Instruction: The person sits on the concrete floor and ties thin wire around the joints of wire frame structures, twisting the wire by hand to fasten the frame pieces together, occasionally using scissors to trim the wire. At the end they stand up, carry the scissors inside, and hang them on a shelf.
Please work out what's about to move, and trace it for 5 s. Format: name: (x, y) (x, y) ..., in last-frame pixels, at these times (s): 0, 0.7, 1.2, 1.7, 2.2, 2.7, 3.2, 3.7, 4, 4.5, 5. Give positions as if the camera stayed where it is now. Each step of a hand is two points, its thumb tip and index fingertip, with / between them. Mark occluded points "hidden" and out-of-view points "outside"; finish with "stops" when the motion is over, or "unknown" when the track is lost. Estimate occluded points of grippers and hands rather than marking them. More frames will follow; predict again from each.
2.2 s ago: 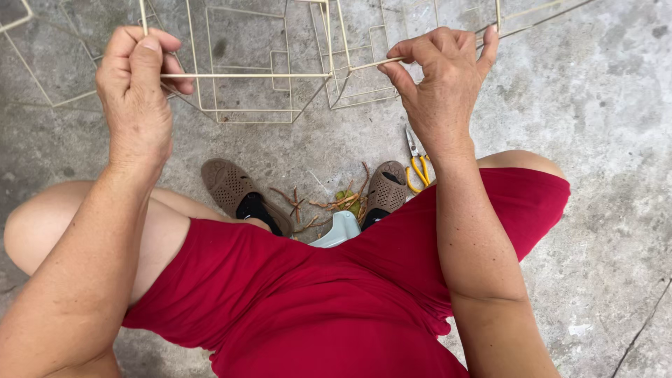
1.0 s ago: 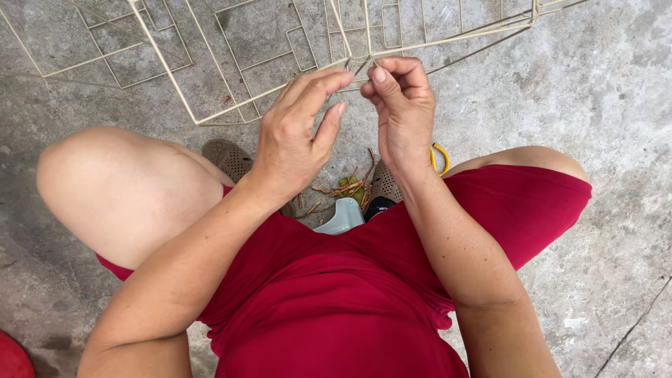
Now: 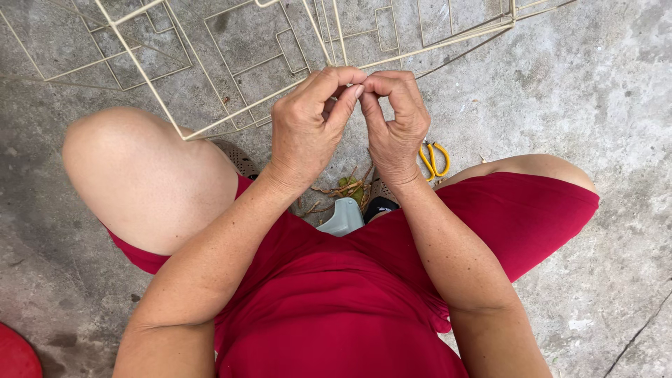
cream wire lattice frame: (220, 63) (222, 68) (224, 71) (223, 74) stops
cream wire lattice frame: (420, 29) (416, 32) (415, 33) (407, 35) (404, 39) (404, 38) (406, 35) (407, 32) (404, 32) stops
left hand: (359, 89)/(356, 80) (357, 87)/(350, 93) (352, 88)/(354, 91) (356, 91)/(354, 87) (355, 96)/(354, 90) (354, 97)/(350, 94) (349, 94)/(360, 93) (360, 98)/(357, 90) (358, 91)/(358, 80) (364, 87)/(357, 85) (359, 95)/(355, 93)
right hand: (361, 90)/(367, 83) (362, 92)/(369, 87) (365, 92)/(371, 86) (364, 94)/(371, 87) (368, 92)/(372, 87) (371, 91)/(371, 87) (373, 101)/(374, 90) (367, 91)/(371, 86) (366, 85)/(369, 80) (367, 91)/(372, 88) (369, 101)/(369, 95)

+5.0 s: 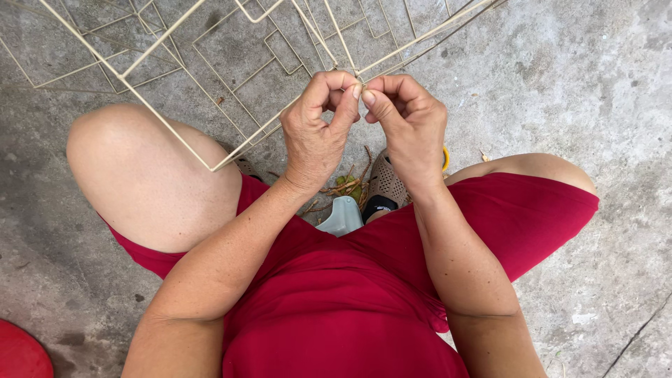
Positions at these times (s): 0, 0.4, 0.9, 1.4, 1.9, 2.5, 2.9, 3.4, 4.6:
left hand: (358, 88)/(353, 86) (359, 91)/(352, 88) (361, 93)/(356, 91) (357, 96)/(353, 93) (358, 100)/(355, 98) (357, 99)/(348, 101) (355, 97)/(347, 98) (357, 97)/(350, 97) (366, 111)/(370, 102)
right hand: (368, 94)/(368, 88) (369, 94)/(369, 93) (365, 93)/(377, 85) (361, 93)/(372, 84) (365, 97)/(369, 86) (366, 93)/(367, 87) (359, 96)/(359, 90) (374, 95)/(379, 89) (376, 112)/(382, 103)

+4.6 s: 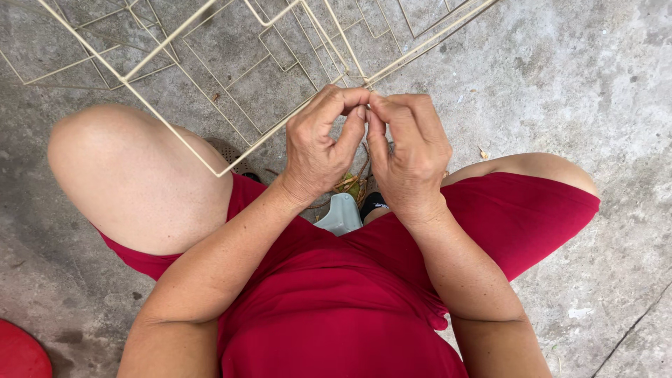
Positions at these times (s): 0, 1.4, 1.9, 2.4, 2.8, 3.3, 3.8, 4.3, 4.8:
cream wire lattice frame: (212, 73) (212, 63) (212, 66) (221, 64) (193, 25) (192, 40) (205, 50) (209, 59) (210, 64)
cream wire lattice frame: (404, 29) (406, 26) (406, 29) (415, 18) outside outside (418, 8) (423, 6) (437, 9)
left hand: (363, 108)/(367, 99) (356, 96)/(351, 103) (354, 97)/(349, 90) (362, 104)/(364, 84) (369, 78)/(362, 73) (357, 75)/(353, 70) (357, 88)/(355, 82) (354, 100)/(363, 88) (366, 108)/(357, 93)
right hand: (373, 108)/(379, 100) (364, 98)/(367, 91) (366, 102)/(373, 97) (381, 94)/(387, 84) (370, 75)/(373, 68) (363, 77)/(371, 72) (376, 89)/(378, 90) (373, 93)/(375, 90) (372, 87)/(382, 82)

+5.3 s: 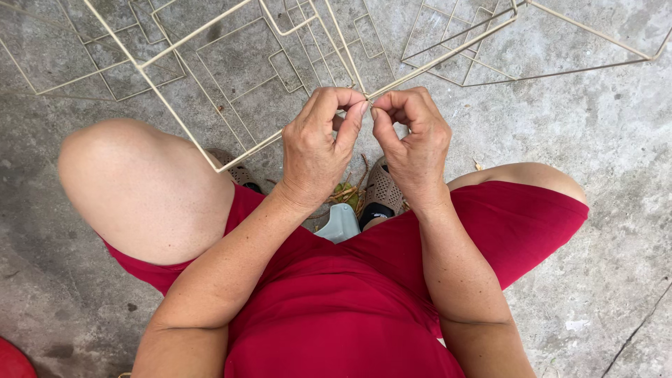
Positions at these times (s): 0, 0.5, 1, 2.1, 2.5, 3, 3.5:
cream wire lattice frame: (220, 73) (221, 73) (218, 75) (226, 69) (214, 76) (193, 83) (192, 75)
left hand: (365, 107)/(356, 104) (366, 118)/(361, 111) (359, 103)/(352, 110) (363, 105)/(352, 107) (338, 105)/(342, 91) (346, 91)/(345, 91) (343, 77)/(340, 78)
right hand: (376, 110)/(381, 104) (373, 110)/(376, 107) (365, 117)/(370, 103) (372, 103)/(373, 99) (362, 117)/(369, 110) (356, 112)/(361, 112) (373, 74)/(369, 78)

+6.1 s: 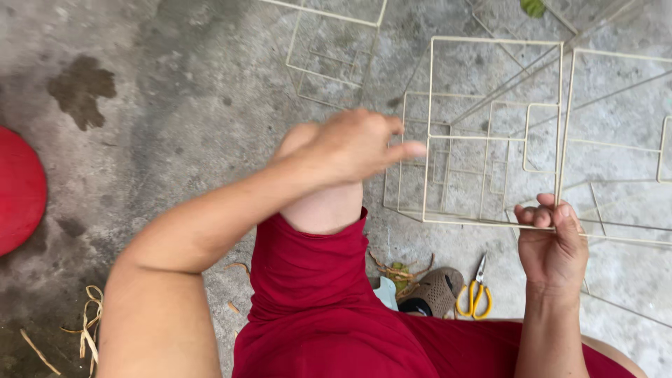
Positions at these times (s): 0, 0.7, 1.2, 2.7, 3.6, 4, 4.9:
cream wire lattice frame: (331, 50) (373, 58) (398, 62) (443, 151) (466, 158) (482, 167) (485, 164)
cream wire lattice frame: (546, 142) (631, 189) (620, 216) (600, 254) (606, 254) (606, 258) (615, 254)
right hand: (566, 210)/(546, 205) (551, 209)/(532, 202) (512, 205)/(493, 184) (550, 263)/(560, 266) (532, 240)/(536, 231) (523, 237)/(536, 230) (517, 224)/(533, 235)

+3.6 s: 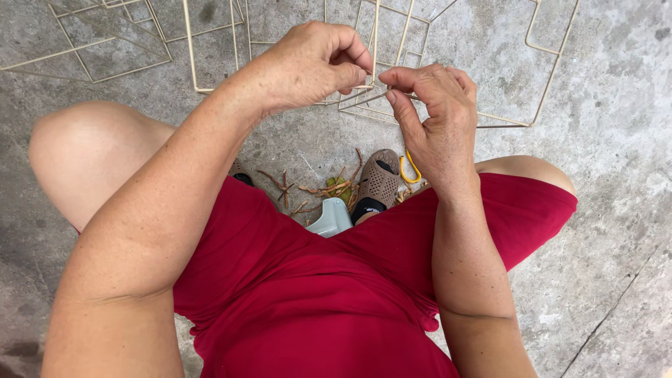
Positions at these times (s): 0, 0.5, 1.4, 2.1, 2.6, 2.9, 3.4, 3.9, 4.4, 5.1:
left hand: (364, 74)/(366, 71) (366, 84)/(358, 79) (355, 78)/(370, 71) (366, 90)/(362, 83) (366, 97)/(360, 90) (363, 100)/(358, 92) (364, 98)/(354, 91) (364, 83)/(353, 87) (363, 87)/(356, 76) (365, 88)/(353, 84)
right hand: (389, 91)/(386, 79) (379, 95)/(384, 79) (364, 84)/(381, 88) (384, 89)/(391, 85) (363, 100)/(377, 95) (367, 105)/(381, 100) (371, 90)/(385, 87) (359, 94)/(374, 83) (366, 91)/(376, 87) (371, 92)/(381, 89)

